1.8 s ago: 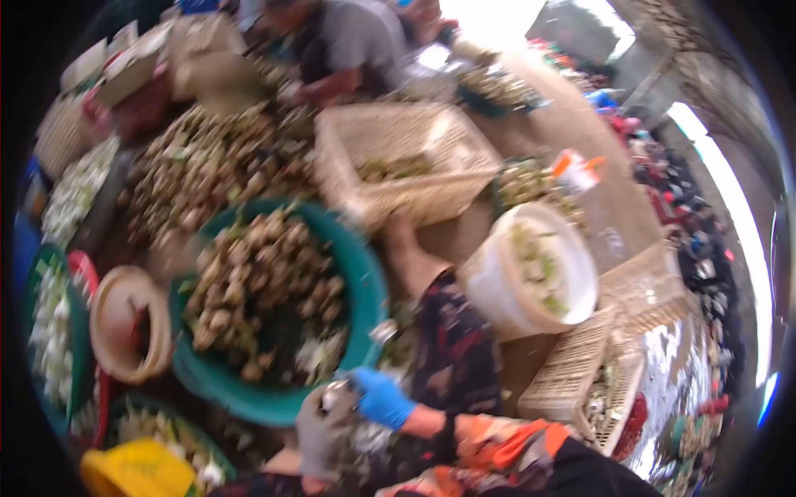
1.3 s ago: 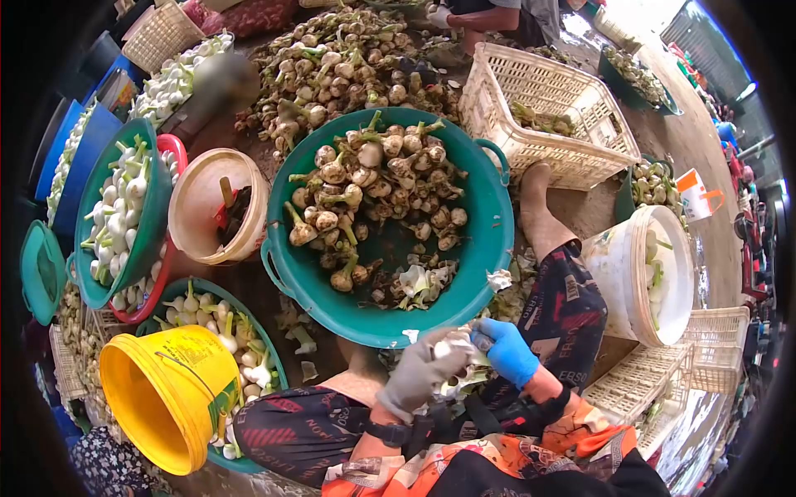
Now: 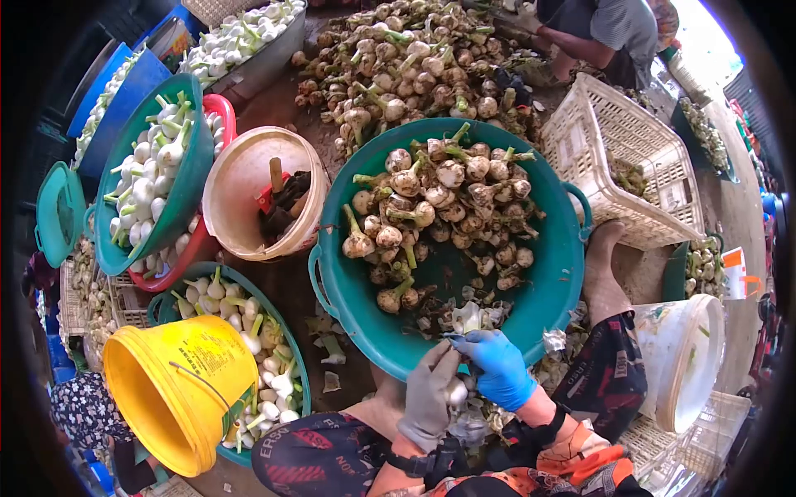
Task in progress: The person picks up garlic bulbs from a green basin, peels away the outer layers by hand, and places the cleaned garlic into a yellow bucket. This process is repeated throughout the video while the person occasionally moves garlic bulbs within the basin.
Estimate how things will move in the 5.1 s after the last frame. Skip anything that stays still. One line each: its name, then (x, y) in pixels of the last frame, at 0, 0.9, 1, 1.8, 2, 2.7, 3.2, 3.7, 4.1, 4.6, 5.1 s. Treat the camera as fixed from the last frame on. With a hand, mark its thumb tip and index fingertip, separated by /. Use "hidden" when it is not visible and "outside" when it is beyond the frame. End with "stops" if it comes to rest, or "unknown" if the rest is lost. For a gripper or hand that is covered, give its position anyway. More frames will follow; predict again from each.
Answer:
small knife: (455, 337) (506, 391) (513, 387) (500, 386) (500, 387) (509, 407) (518, 410) (507, 450) (504, 435) (552, 357) (507, 410)
garlic bulb with stem: (450, 349) (490, 393) (489, 397) (483, 388) (487, 391) (478, 411) (479, 418) (454, 365) (498, 407) (559, 339) (509, 367)
white garlic bulb with stem: (455, 393) (480, 428) (479, 431) hidden hidden (470, 445) (466, 437) (442, 414) (464, 433) (493, 454) (475, 438)
left hand: (454, 354)/(462, 344) (491, 401)/(485, 382) (489, 403)/(485, 382) (486, 397)/(483, 376) (489, 401)/(484, 379) (472, 415)/(480, 383) (498, 415)/(495, 388) (421, 373)/(444, 374) (497, 422)/(508, 386) (488, 427)/(494, 416) (465, 387)/(495, 376)
right hand: (467, 365)/(452, 336) (506, 387)/(505, 378) (510, 384)/(510, 381) (500, 397)/(499, 392) (501, 384)/(500, 384) (505, 410)/(508, 396) (512, 405)/(505, 407) (501, 451)/(507, 447) (497, 431)/(507, 384) (574, 340)/(563, 329) (494, 402)/(485, 384)

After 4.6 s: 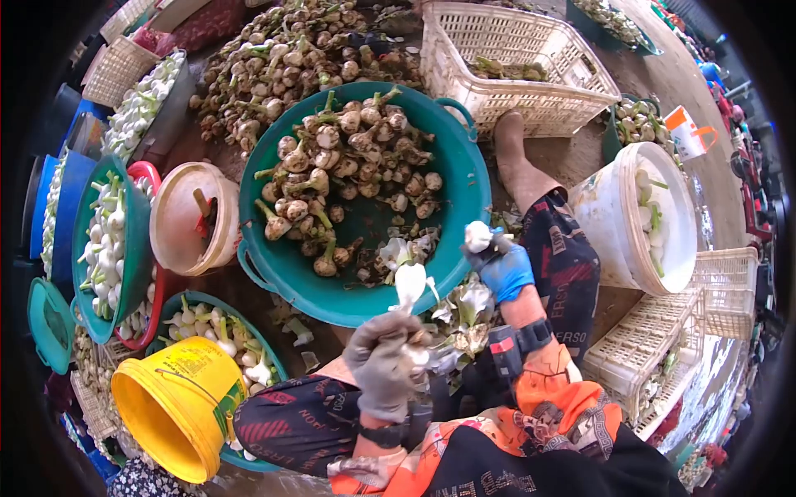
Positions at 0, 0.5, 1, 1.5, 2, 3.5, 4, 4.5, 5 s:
small knife: (479, 256) (411, 307) (390, 316) (312, 178) (342, 261) (419, 267) (450, 295) (426, 272) (369, 278)
garlic bulb with stem: (478, 236) (390, 263) (114, 396) hidden hidden hidden hidden hidden hidden
white garlic bulb with stem: (414, 357) (390, 344) (154, 439) hidden hidden hidden hidden hidden hidden
garlic bulb with green stem: hidden hidden hidden hidden (353, 296) (365, 329) (342, 310) (335, 300) (345, 294)
left hand: (395, 328)/(396, 316) (349, 292)/(384, 276) (121, 435)/(116, 419) (256, 319)/(237, 295) (372, 295)/(332, 273) (342, 310)/(354, 300) (322, 304)/(336, 277) (312, 303)/(322, 287) (320, 300)/(329, 285)
right hand: (493, 231)/(478, 225) (394, 303)/(378, 288) (379, 320)/(372, 295) (316, 211)/(312, 201) (354, 288)/(341, 263) (448, 289)/(431, 269) (443, 310)/(431, 281) (422, 247)/(417, 242) (362, 277)/(361, 275)

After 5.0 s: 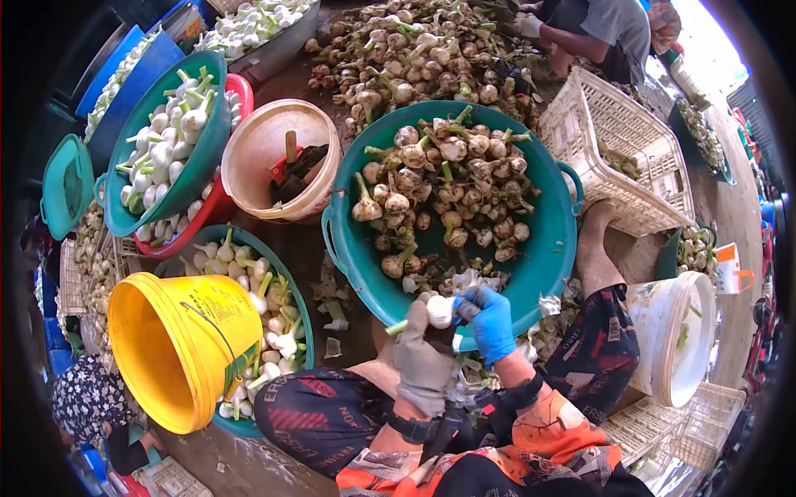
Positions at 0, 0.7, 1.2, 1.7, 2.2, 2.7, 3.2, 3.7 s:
small knife: (463, 304) (404, 223) (471, 281) (505, 293) (497, 306) (494, 334) (499, 344) (493, 367)
garlic bulb with green stem: (439, 312) (415, 317) (447, 333) (470, 369) (472, 374) (468, 362) (471, 362) (476, 385)
garlic bulb with long stem: (455, 236) (399, 217) (448, 305) (475, 334) (477, 341) (476, 334) (482, 335) (494, 352)
left hand: (413, 308)/(426, 296) (393, 292)/(397, 284) (465, 314)/(438, 290) (470, 329)/(482, 328) (478, 338)/(482, 330) (481, 333)/(477, 316) (490, 340)/(483, 322) (492, 370)/(488, 326)
right hand: (457, 301)/(455, 299) (395, 217)/(399, 210) (469, 285)/(463, 278) (500, 317)/(497, 305) (496, 331)/(487, 318) (486, 333)/(482, 325) (496, 333)/(495, 325) (498, 378)/(492, 356)

